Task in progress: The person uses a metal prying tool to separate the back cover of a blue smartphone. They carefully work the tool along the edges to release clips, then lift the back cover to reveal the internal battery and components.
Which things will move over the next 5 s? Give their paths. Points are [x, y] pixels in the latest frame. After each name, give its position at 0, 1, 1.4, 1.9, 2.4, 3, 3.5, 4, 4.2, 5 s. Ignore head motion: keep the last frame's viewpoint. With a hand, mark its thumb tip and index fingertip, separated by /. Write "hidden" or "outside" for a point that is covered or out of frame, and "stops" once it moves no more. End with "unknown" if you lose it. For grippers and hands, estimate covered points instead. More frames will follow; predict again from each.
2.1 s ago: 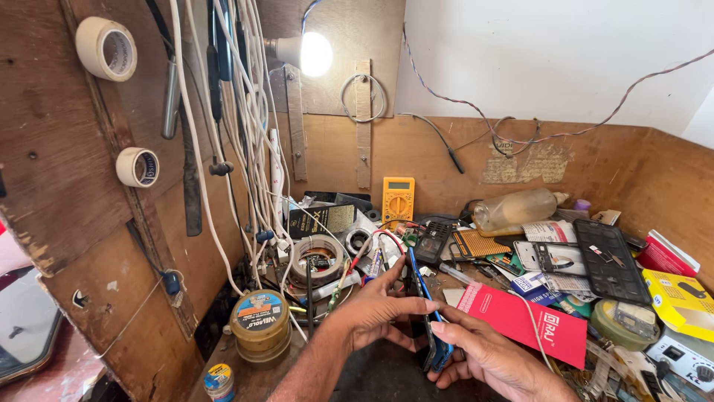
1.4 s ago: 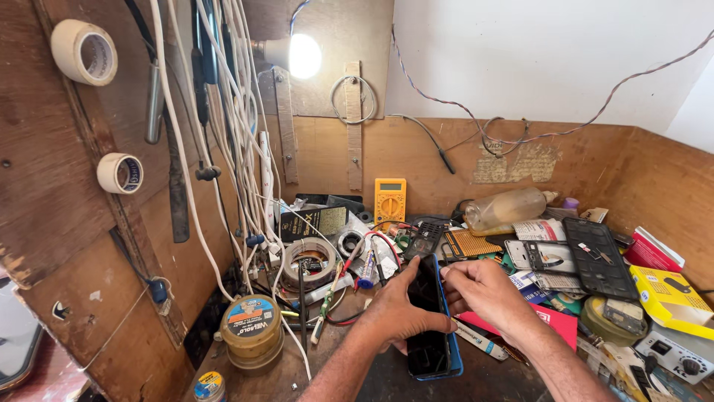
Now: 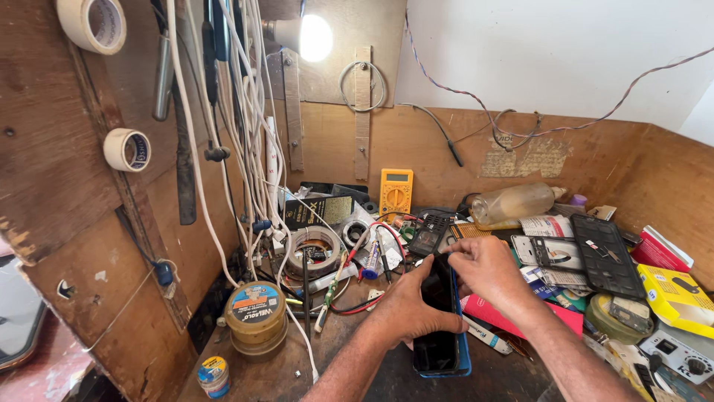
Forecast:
blue smartphone: [442, 316] [404, 292] [404, 299] [410, 302] [409, 303] [412, 304] stops
flat metal prying tool: [485, 335] [485, 335] [485, 335] [485, 335] [485, 335] [485, 335] [485, 335] [485, 335] [485, 335] [446, 312]
left hand: [460, 330]/[426, 257] [407, 294]/[379, 248] [399, 297]/[391, 256] [405, 300]/[393, 261] [405, 302]/[397, 263] [407, 300]/[397, 267] [407, 301]/[398, 268] [408, 301]/[400, 268] stops
right hand: [452, 260]/[443, 260] [463, 294]/[450, 294] [455, 320]/[468, 302] [466, 319]/[464, 311] [451, 321]/[456, 314] [458, 317]/[457, 317] [483, 310]/[479, 306] [473, 330]/[473, 324] [492, 317]/[493, 315] [456, 319]/[473, 315]

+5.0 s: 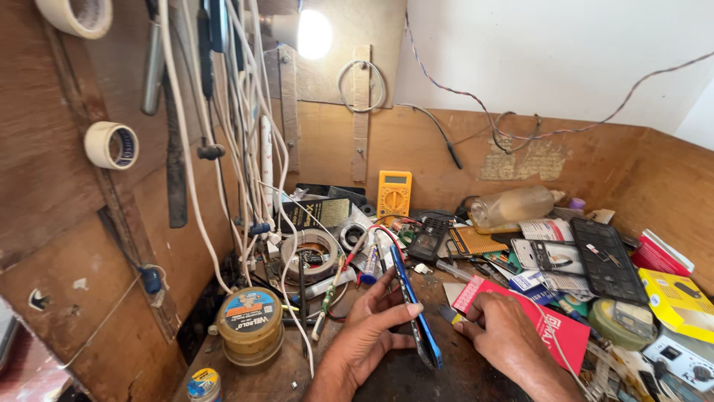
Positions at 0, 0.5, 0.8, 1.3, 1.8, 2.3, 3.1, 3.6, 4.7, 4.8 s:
blue smartphone: [415, 307] [419, 307] [416, 306] [408, 298] [400, 289] [397, 287] [417, 298] [406, 312] [412, 305] [413, 305]
flat metal prying tool: [456, 319] [466, 319] [463, 331] [466, 322] [457, 338] [462, 351] [487, 341] [450, 375] [465, 309] [409, 274]
left hand: [413, 308]/[400, 268] [420, 309]/[399, 270] [413, 308]/[398, 266] [399, 296]/[395, 266] [383, 284]/[383, 259] [386, 288]/[373, 250] [399, 292]/[394, 264] [401, 286]/[396, 275] [415, 296]/[367, 260] [415, 296]/[365, 256]
right hand: [456, 324]/[473, 320] [466, 305]/[471, 306] [456, 306]/[455, 308] [445, 322]/[446, 332] [451, 332]/[430, 328] [448, 330]/[428, 327] [457, 340]/[451, 325] [446, 364]/[441, 324] [489, 279]/[466, 289] [451, 269]/[440, 279]

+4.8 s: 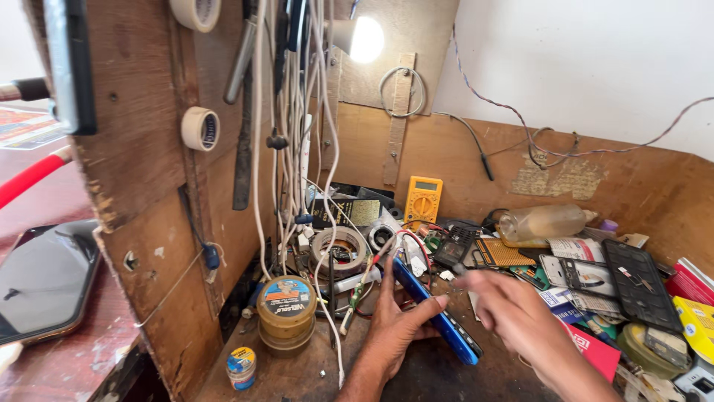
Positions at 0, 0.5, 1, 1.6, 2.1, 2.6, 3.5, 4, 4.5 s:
blue smartphone: [436, 312] [437, 310] [437, 311] [437, 311] [436, 312] [438, 313] [437, 312] [437, 312] [451, 311]
flat metal prying tool: [465, 275] [422, 263] [420, 264] [417, 262] [421, 265] [421, 263] [421, 258] [418, 257] [450, 264]
left hand: [440, 303]/[390, 259] [442, 301]/[396, 255] [444, 301]/[398, 254] [443, 303]/[399, 256] [442, 304]/[401, 254] [445, 306]/[402, 257] [443, 302]/[399, 256] [443, 303]/[398, 255] [459, 298]/[426, 253]
right hand: [478, 279]/[464, 289] [419, 261]/[423, 253] [421, 263]/[424, 255] [417, 264]/[421, 257] [420, 268]/[421, 270] [422, 261]/[421, 254] [420, 256]/[422, 255] [417, 255]/[420, 254] [440, 247]/[442, 254]

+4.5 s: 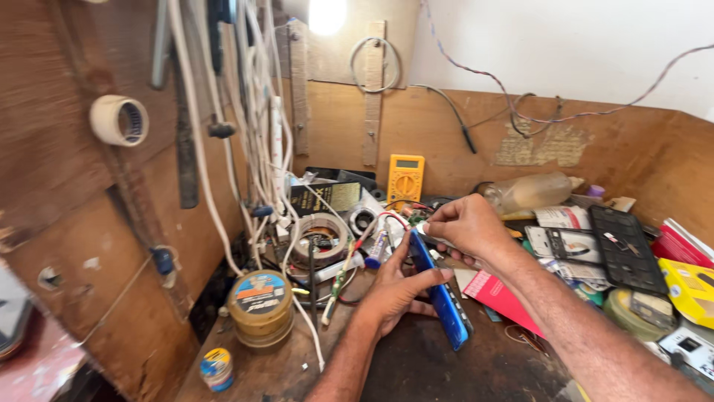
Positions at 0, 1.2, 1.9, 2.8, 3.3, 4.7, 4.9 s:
blue smartphone: [438, 289] [440, 290] [437, 290] [429, 288] [423, 287] [423, 282] [419, 271]
flat metal prying tool: [436, 242] hidden [440, 242] [460, 239] [484, 320] [485, 316] [474, 294]
left hand: [445, 277]/[412, 233] [442, 278]/[406, 236] [443, 279]/[409, 233] [434, 277]/[398, 233] [428, 277]/[392, 234] [430, 279]/[394, 225] [433, 276]/[383, 208]
right hand: [424, 226]/[427, 233] [416, 230]/[417, 224] [417, 232]/[425, 236] [462, 234]/[464, 244] [447, 324]/[450, 313] [457, 317]/[456, 300] [497, 275]/[478, 291]

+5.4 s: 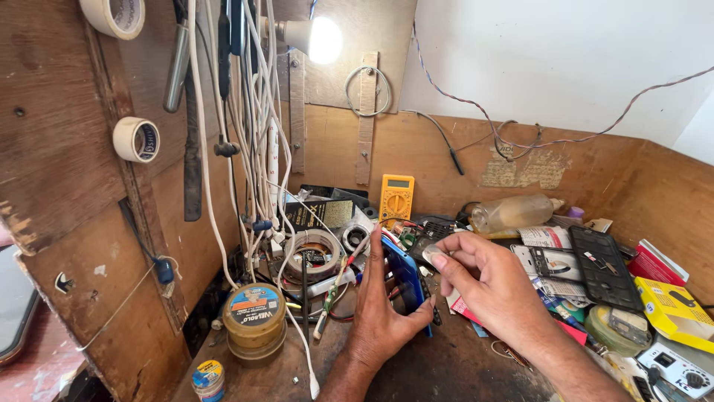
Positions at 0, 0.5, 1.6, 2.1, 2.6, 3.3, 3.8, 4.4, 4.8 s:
flat metal prying tool: [437, 256] [428, 264] [421, 260] [432, 263] [443, 267] [427, 244] [419, 249] [426, 250] [444, 254]
left hand: [431, 301]/[368, 224] [432, 301]/[368, 224] [432, 302]/[371, 226] [440, 304]/[380, 222] [440, 308]/[389, 224] [434, 301]/[372, 228] stops
right hand: [437, 262]/[436, 260] [427, 264]/[425, 257] [415, 257]/[414, 260] [429, 266]/[436, 263] [441, 267]/[453, 266] [423, 236]/[430, 241] [415, 245]/[427, 247] stops

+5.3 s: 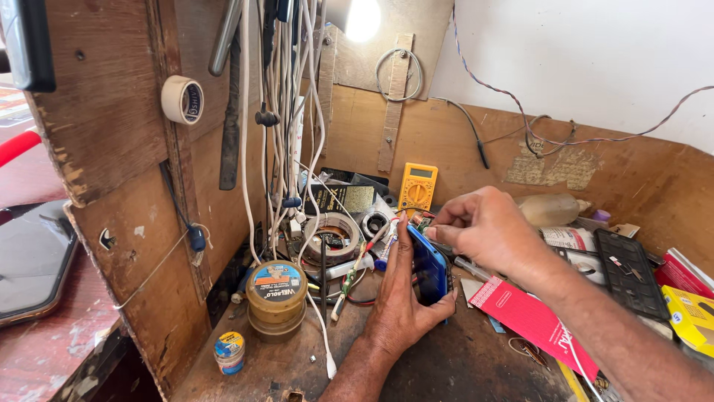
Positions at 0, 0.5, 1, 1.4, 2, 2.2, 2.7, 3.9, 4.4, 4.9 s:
blue smartphone: [428, 267] [429, 267] [433, 267] [433, 266] [436, 273] [434, 267] [446, 261] [429, 272] [424, 273] [436, 283]
flat metal prying tool: [438, 238] [444, 237] [449, 237] [428, 228] [465, 249] [476, 255] [502, 270] [496, 339] [487, 333] [516, 355]
left hand: [453, 294]/[393, 213] [453, 295]/[395, 213] [454, 296]/[400, 212] [455, 294]/[400, 212] [458, 295]/[400, 212] [462, 295]/[404, 211] [463, 295]/[413, 209] [445, 271]/[379, 222] [427, 266]/[407, 245] [442, 275]/[420, 245]
right hand: [426, 234]/[432, 233] [426, 230]/[429, 225] [431, 229]/[444, 235] [431, 225]/[433, 220] [433, 231]/[438, 231] [447, 239]/[445, 233] [498, 254]/[500, 275] [481, 326]/[497, 313] [475, 310]/[476, 287] [462, 294]/[446, 277]

